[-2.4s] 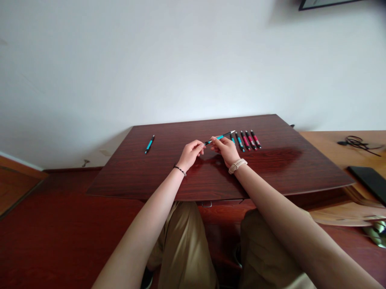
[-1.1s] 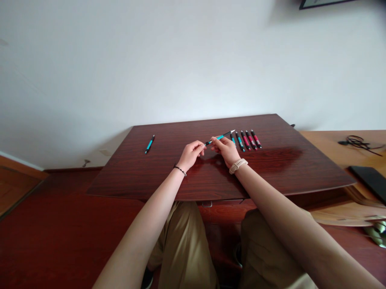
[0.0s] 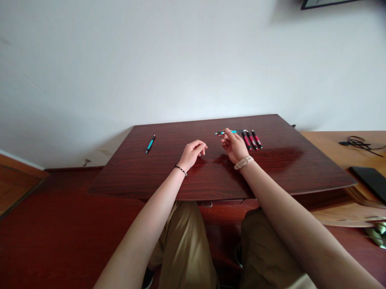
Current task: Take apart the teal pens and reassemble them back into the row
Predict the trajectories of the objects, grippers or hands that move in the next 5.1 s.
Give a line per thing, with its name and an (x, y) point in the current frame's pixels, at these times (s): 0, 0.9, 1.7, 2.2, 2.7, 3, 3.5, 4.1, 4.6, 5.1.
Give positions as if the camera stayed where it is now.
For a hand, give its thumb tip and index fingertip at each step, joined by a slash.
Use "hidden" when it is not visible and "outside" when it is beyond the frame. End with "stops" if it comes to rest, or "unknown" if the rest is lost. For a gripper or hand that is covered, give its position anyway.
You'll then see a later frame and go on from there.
teal pen with black grip: (231, 132) (216, 138) (214, 145) (216, 147) (216, 148) (215, 145) (212, 142) (211, 144) (214, 140) (216, 138)
left hand: (206, 144)/(206, 150) (211, 152)/(214, 141) (220, 164)/(220, 161) (222, 169)/(220, 162) (221, 168)/(218, 163) (221, 166)/(218, 161) (218, 159)/(216, 150) (219, 161)/(217, 155) (219, 164)/(222, 148) (215, 156)/(219, 147)
right hand: (225, 128)/(226, 133) (212, 137)/(213, 143) (213, 136)/(208, 144) (213, 135)/(208, 144) (213, 135)/(207, 143) (215, 134)/(209, 141) (212, 139)/(210, 143) (211, 141)/(207, 146) (215, 136)/(212, 140) (216, 136)/(215, 140)

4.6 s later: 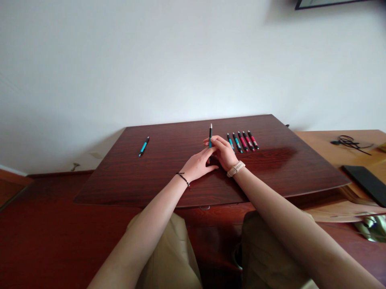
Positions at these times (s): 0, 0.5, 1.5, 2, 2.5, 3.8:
teal pen with black grip: (210, 143) (212, 141) (207, 137) (218, 138) (223, 142) (223, 141)
left hand: (216, 167)/(219, 151) (212, 159)/(215, 150) (213, 131)/(210, 131) (221, 127)/(218, 129) (220, 135)/(220, 136) (218, 136)/(222, 135)
right hand: (212, 139)/(208, 142) (212, 139)/(212, 143) (207, 150)/(209, 142) (220, 152)/(217, 146) (228, 152)/(224, 151) (227, 152)/(226, 153)

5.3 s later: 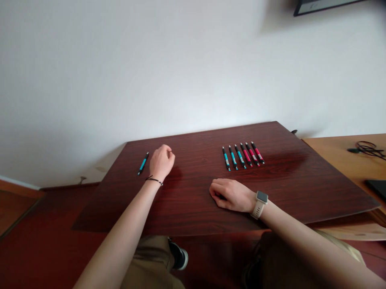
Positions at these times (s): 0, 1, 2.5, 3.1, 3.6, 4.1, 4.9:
teal pen with black grip: (144, 164) (164, 155) (204, 176) (204, 175) (202, 177) (201, 180) (204, 176)
left hand: (170, 154)/(171, 153) (152, 167)/(152, 167) (186, 179)/(186, 178) (187, 179)/(186, 176) (186, 175)/(184, 183) (187, 174)/(177, 188) (178, 168)/(169, 185)
right hand: (216, 197)/(216, 199) (215, 195)/(215, 197) (221, 174)/(225, 183) (221, 176)/(223, 175) (219, 179)/(222, 177) (218, 181)/(220, 179) (220, 178)/(223, 178)

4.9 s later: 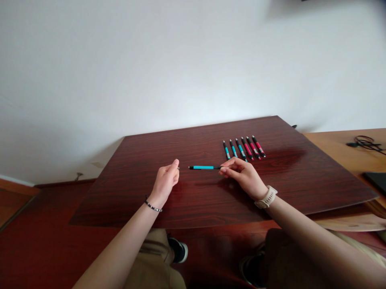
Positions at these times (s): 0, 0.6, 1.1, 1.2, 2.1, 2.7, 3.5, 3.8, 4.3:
small pen end cap: (179, 169) (162, 164) stops
left hand: (179, 160)/(170, 178) (160, 163)/(162, 165) (162, 163)/(167, 163) (163, 163)/(167, 163) (190, 172)/(191, 170) (193, 172)/(192, 164) (190, 168)/(189, 167) stops

